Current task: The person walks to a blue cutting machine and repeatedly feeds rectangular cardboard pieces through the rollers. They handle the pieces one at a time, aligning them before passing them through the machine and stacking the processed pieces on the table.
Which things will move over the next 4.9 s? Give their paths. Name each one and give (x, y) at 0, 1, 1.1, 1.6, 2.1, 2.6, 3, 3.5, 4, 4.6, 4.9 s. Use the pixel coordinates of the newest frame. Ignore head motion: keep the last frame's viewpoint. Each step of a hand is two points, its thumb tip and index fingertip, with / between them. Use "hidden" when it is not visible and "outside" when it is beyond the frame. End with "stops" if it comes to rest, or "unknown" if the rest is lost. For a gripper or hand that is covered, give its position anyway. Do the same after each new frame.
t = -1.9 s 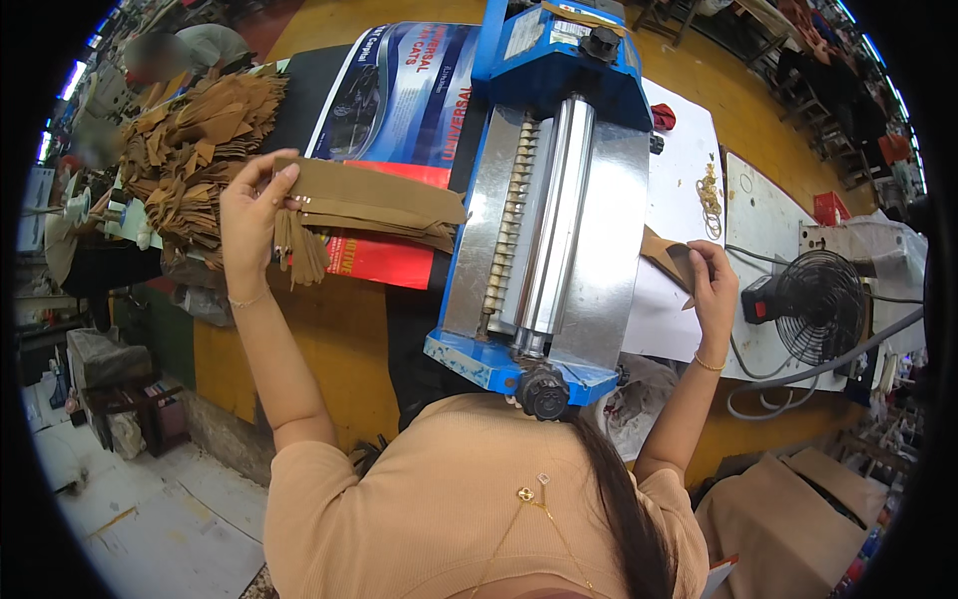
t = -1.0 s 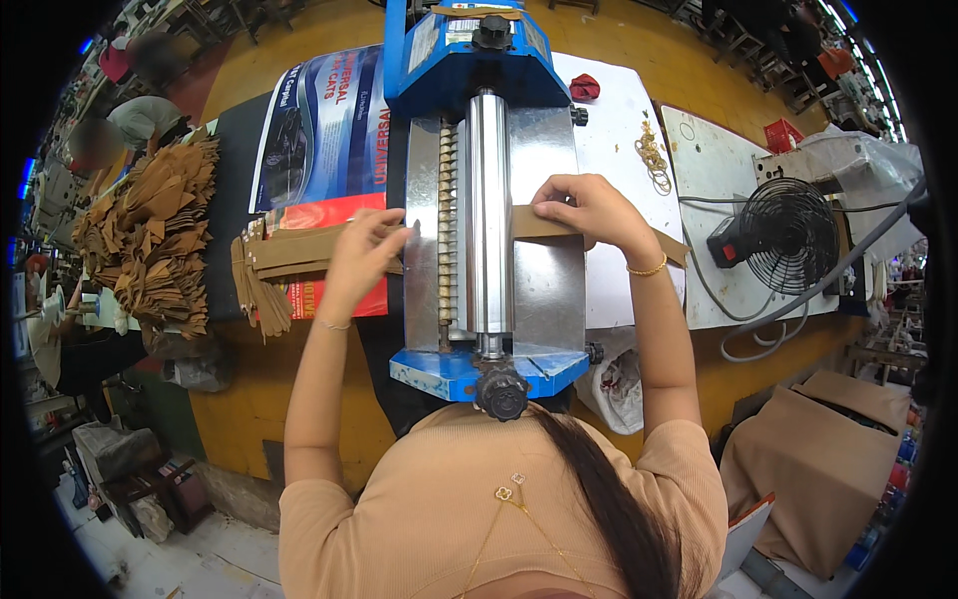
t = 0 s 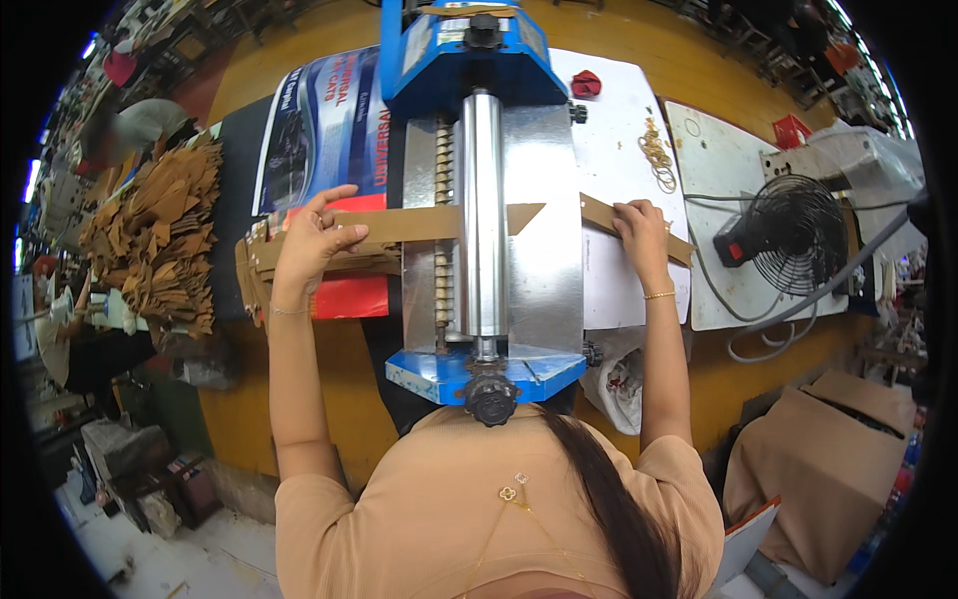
brown cardboard strip: (427, 223) (239, 278) (248, 272) (315, 250) (304, 256) (304, 256) (304, 256) hidden hidden hidden hidden
brown cardboard strip: (617, 220) (621, 215) (623, 216) (632, 218) (590, 225) (546, 220) (460, 226) (410, 221) (303, 248) (299, 245) (307, 251)
brown cardboard strip: hidden hidden hidden hidden hidden hidden (624, 224) (624, 224) (623, 220) (633, 215) (642, 215)
left hand: (365, 229)/(354, 190) (236, 236)/(207, 175) (234, 241)/(206, 187) (266, 253)/(248, 220) (349, 219)/(354, 224) (425, 187)/(436, 226) (415, 224)/(399, 210) (320, 223)/(323, 219) (230, 227)/(239, 219) (216, 238)/(222, 232) (274, 230)/(249, 217)
right hand: (618, 221)/(618, 208) (637, 206)/(636, 202) (639, 207)/(637, 204) (644, 204)/(643, 198) (580, 212)/(578, 211) (534, 216)/(534, 203) (618, 216)/(619, 204) (628, 225)/(632, 212) (632, 216)/(634, 212) (644, 208)/(644, 203) (649, 203)/(651, 196)

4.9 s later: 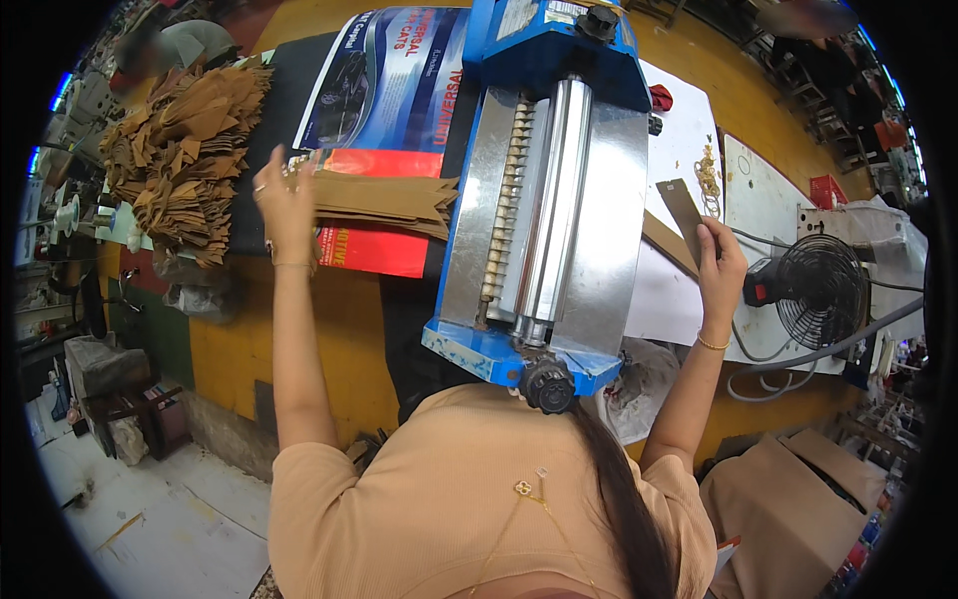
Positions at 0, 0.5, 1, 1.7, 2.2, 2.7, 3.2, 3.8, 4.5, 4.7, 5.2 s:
brown cardboard strip: (695, 237) (702, 242) (690, 241) (683, 239) (678, 246) (691, 266) (658, 245) (626, 224) (514, 192) (468, 186) (358, 176)
left hand: (318, 166)/(293, 148) (481, 271)/(481, 152) (505, 183)/(504, 130) (516, 150)/(510, 105) (503, 214)/(506, 162) (491, 180)/(508, 137) (473, 140)/(460, 116) (510, 197)/(499, 189) (406, 173)/(408, 169) (377, 173)/(380, 168) (302, 146)/(307, 139)
right hand: (702, 227)/(703, 221) (710, 240)/(712, 235) (700, 241)/(702, 236) (693, 241)/(693, 236) (686, 247)/(687, 240) (696, 267)/(698, 261) (640, 231)/(640, 229) (621, 221)/(624, 212) (656, 238)/(668, 225) (658, 237)/(670, 225) (681, 239)/(683, 234)

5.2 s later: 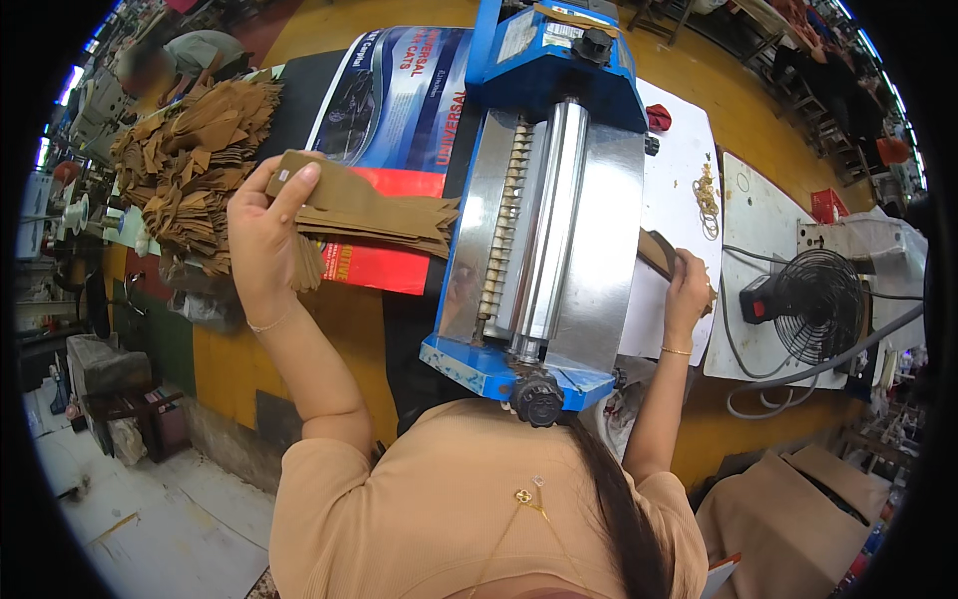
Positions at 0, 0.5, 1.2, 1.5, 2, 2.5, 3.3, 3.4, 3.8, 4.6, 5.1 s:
brown cardboard strip: (668, 256) (683, 256) (610, 235) (594, 237) (522, 218) (452, 207) (358, 184) (368, 196) (373, 210) (360, 206) (360, 206)
brown cardboard strip: hidden (660, 255) (660, 255) (660, 255) (660, 255) (660, 255) (678, 255) (680, 260) (647, 253) (590, 230) (508, 206)
left hand: (309, 165)/(313, 158) (302, 184)/(308, 180) (478, 208)/(475, 196) (510, 203)/(503, 201) (462, 198)/(442, 163) (373, 188)/(348, 156) (292, 170)/(265, 133) (296, 181)/(273, 152) (308, 207)/(287, 181) (503, 195)/(497, 200) (442, 184)/(425, 163)
right hand: (679, 258)/(680, 253) (695, 253)/(695, 245) (598, 221)/(596, 218) (605, 234)/(606, 223) (667, 257)/(672, 243) (663, 261)/(669, 244) (687, 252)/(686, 239) (688, 253)/(685, 241) (652, 245)/(648, 241) (653, 243)/(655, 235) (662, 261)/(669, 246)

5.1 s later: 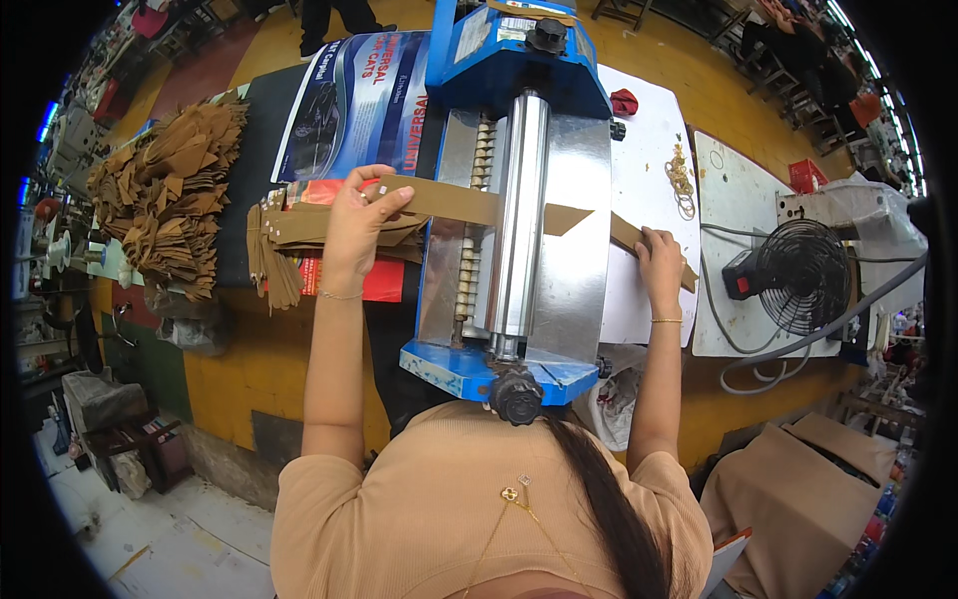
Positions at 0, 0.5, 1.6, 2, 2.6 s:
brown cardboard strip: (476, 205) (409, 197) (344, 224) (332, 223) (332, 223)
brown cardboard strip: (635, 240) (636, 243) (615, 251) (558, 230) (510, 226)
left hand: (408, 190)/(390, 170) (330, 186)/(316, 162) (271, 224)/(261, 216) (432, 220)/(425, 201) (456, 211)/(442, 193)
right hand: (640, 246)/(646, 230) (647, 242)/(649, 235) (643, 237)/(640, 233) (577, 219)/(576, 215) (644, 231)/(646, 219)

